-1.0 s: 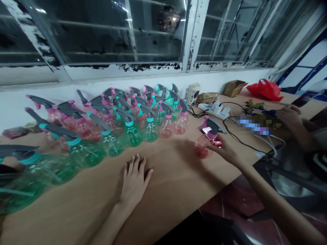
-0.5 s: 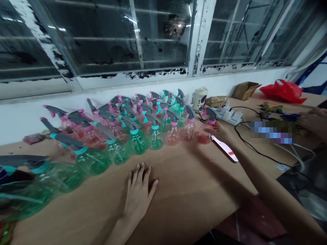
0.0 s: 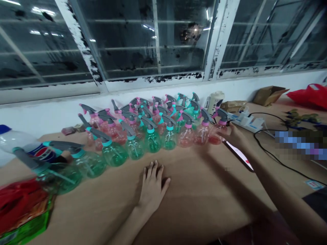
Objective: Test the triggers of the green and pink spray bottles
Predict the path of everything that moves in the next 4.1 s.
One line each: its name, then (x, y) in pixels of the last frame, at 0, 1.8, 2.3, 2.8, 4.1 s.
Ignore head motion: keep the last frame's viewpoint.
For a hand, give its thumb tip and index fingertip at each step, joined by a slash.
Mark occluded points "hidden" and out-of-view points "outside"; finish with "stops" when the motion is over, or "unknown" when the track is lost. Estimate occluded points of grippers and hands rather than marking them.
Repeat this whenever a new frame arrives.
green spray bottle with grey trigger head: (59, 177) hidden (67, 179) (95, 207) (184, 191)
right hand: (218, 132)/(227, 124) (146, 195)/(150, 177) (147, 194)/(150, 177) (147, 194)/(149, 174) (178, 192)/(174, 178)

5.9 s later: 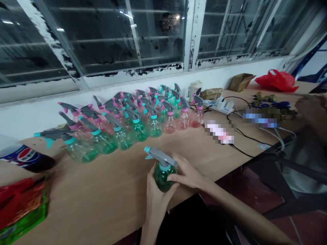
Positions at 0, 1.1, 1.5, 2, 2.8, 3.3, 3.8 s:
left hand: (173, 181)/(156, 164) (172, 179)/(153, 166) (173, 179)/(154, 166) (173, 180)/(154, 165) (179, 189)/(166, 166) (159, 190)/(151, 176) (153, 187)/(148, 177)
right hand: (165, 179)/(160, 161) (218, 145)/(225, 133) (213, 145)/(218, 135) (209, 146)/(214, 134) (153, 170)/(156, 155) (159, 160)/(160, 151) (158, 157)/(159, 155)

